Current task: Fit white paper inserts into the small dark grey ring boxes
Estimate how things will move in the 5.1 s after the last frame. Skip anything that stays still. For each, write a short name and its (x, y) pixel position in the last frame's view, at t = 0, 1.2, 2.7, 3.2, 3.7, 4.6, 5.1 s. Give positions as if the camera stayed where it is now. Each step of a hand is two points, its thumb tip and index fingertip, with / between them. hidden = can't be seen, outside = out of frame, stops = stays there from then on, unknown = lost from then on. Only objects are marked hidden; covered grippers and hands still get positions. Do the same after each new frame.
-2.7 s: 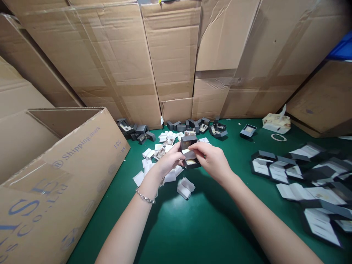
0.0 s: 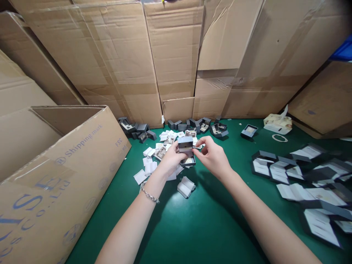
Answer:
dark grey ring box: (186, 151) (191, 153) (190, 150) (193, 152) (191, 152) (190, 151) (180, 145)
left hand: (191, 156)/(189, 143) (195, 159)/(193, 147) (195, 155)/(188, 138) (188, 149)/(191, 149) (187, 148)/(191, 147) (190, 160)/(192, 145) (186, 150)/(180, 138)
right hand: (195, 151)/(196, 147) (192, 151)/(192, 153) (193, 148)/(191, 141) (194, 150)/(189, 150) (193, 151)/(188, 149) (191, 158)/(185, 147) (186, 152)/(188, 143)

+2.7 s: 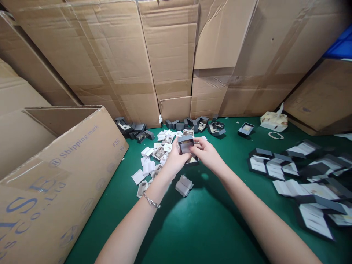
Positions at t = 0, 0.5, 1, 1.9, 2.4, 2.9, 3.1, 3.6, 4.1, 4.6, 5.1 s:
dark grey ring box: (187, 149) (190, 151) (188, 151) (188, 150) (178, 144) (187, 150) (188, 149) (186, 154) (176, 142) (175, 143) (176, 148)
folded white paper insert: (184, 186) (184, 186) (184, 186) (184, 186) (184, 186) (184, 186) (184, 186) (184, 186) (181, 185) (180, 185) (197, 155)
left hand: (192, 154)/(185, 137) (185, 148)/(188, 148) (185, 147)/(188, 146) (187, 159)/(189, 144) (183, 149)/(177, 137) (192, 158)/(186, 140) (190, 153)/(188, 142) (182, 143)/(188, 149) (166, 134)/(180, 137) (178, 141)/(179, 140) (178, 141)/(179, 142)
right hand: (190, 147)/(188, 140) (191, 149)/(187, 149) (190, 150)/(185, 148) (189, 157)/(183, 147) (183, 151)/(185, 142) (203, 143)/(200, 141) (199, 145)/(196, 144) (192, 147)/(189, 139) (180, 188)/(185, 183) (183, 188)/(183, 181) (197, 162)/(197, 156)

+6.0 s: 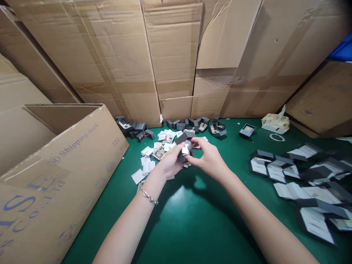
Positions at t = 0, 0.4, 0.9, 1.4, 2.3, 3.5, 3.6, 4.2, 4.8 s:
folded white paper insert: (187, 149) (188, 148) (188, 149) (189, 148) (183, 152) hidden hidden hidden (184, 158)
left hand: (186, 141)/(190, 145) (185, 142)/(189, 144) (187, 148)/(190, 145) (188, 149)/(185, 134) (179, 149)/(181, 134) (184, 150)/(181, 133) (184, 150)/(181, 133) (183, 147)/(183, 136) (174, 137)/(185, 137)
right hand: (187, 155)/(187, 143) (189, 154)/(190, 144) (188, 156)/(186, 144) (188, 152)/(186, 144) (186, 152)/(180, 148) (187, 153)/(186, 152) (187, 153)/(186, 153) (185, 152)/(180, 153) (184, 153)/(179, 155)

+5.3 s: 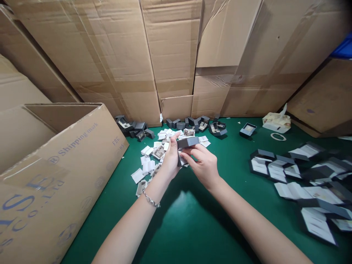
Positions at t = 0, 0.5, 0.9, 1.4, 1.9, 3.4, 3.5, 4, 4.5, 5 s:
dark grey ring box: (186, 149) (184, 151) (192, 151) (188, 151) (183, 150) (185, 150) (184, 150) (183, 148) (184, 149) (174, 142)
folded white paper insert: (183, 159) (183, 159) (189, 160) (189, 160) (185, 157) (186, 157) (186, 156) (187, 154) (189, 154) (178, 146)
left hand: (171, 135)/(181, 132) (168, 136)/(181, 132) (191, 147)/(189, 139) (192, 150)/(192, 145) (186, 146)/(186, 143) (185, 145)/(185, 142) (186, 144)/(186, 142) (187, 145)/(185, 142) (188, 146)/(187, 143) (176, 139)/(176, 138)
right hand: (183, 153)/(180, 154) (190, 146)/(188, 140) (196, 146)/(191, 143) (192, 149)/(191, 151) (193, 150)/(191, 150) (187, 146)/(189, 143) (188, 146)/(189, 143) (186, 146)/(186, 147) (190, 146)/(192, 149) (196, 143)/(192, 145)

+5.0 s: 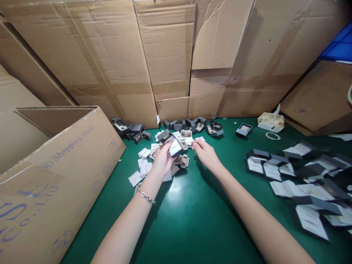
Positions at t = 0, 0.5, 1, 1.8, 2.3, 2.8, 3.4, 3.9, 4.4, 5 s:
dark grey ring box: (171, 144) (157, 143) (156, 142) (179, 147) (186, 148) (187, 152) stops
folded white paper insert: (175, 148) (160, 147) (159, 147) (181, 150) (187, 155) (189, 156) stops
flat white paper insert: hidden hidden hidden (194, 139) (189, 143) (188, 147) (187, 148) (187, 147) (188, 144) (187, 143)
left hand: (173, 141)/(173, 140) (158, 137)/(159, 137) (157, 137)/(159, 137) (179, 147)/(181, 146) (188, 151)/(188, 151) (192, 155)/(190, 153) (192, 156)/(191, 151) (192, 157)/(192, 150) (191, 154)/(192, 150) (192, 154)/(193, 150)
right hand: (193, 145)/(189, 146) (179, 166)/(176, 164) (181, 164)/(175, 160) (196, 140)/(200, 134) (194, 142)/(190, 139) (193, 147)/(185, 146) (194, 146)/(188, 147) (193, 146)/(187, 147) (193, 146)/(187, 143) (195, 146)/(188, 141)

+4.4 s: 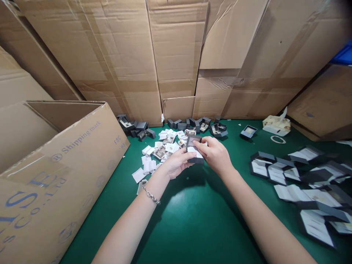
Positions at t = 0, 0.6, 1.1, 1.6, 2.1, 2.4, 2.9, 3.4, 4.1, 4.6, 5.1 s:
dark grey ring box: (194, 150) (194, 149) (191, 148) (192, 147) (197, 152) (199, 153) (197, 151) (199, 150) (199, 153) (219, 168) (233, 171)
folded white paper insert: (196, 154) (196, 153) (193, 153) (192, 152) (197, 158) (199, 160) (197, 159) (199, 158) (200, 157) (220, 173) (234, 176)
left hand: (197, 153)/(198, 149) (197, 153)/(198, 149) (197, 156)/(196, 149) (193, 153)/(195, 145) (199, 156)/(199, 145) (204, 161)/(201, 146) (199, 158)/(196, 142) (204, 158)/(201, 141) (198, 157)/(200, 146) (205, 164)/(204, 155) (190, 154)/(192, 149)
right hand: (199, 146)/(193, 143) (200, 146)/(193, 141) (204, 149)/(192, 140) (199, 149)/(190, 141) (200, 142)/(198, 136) (203, 144)/(197, 140) (205, 143)/(199, 140) (203, 143)/(197, 136) (205, 137)/(200, 134) (214, 159)/(215, 161) unknown

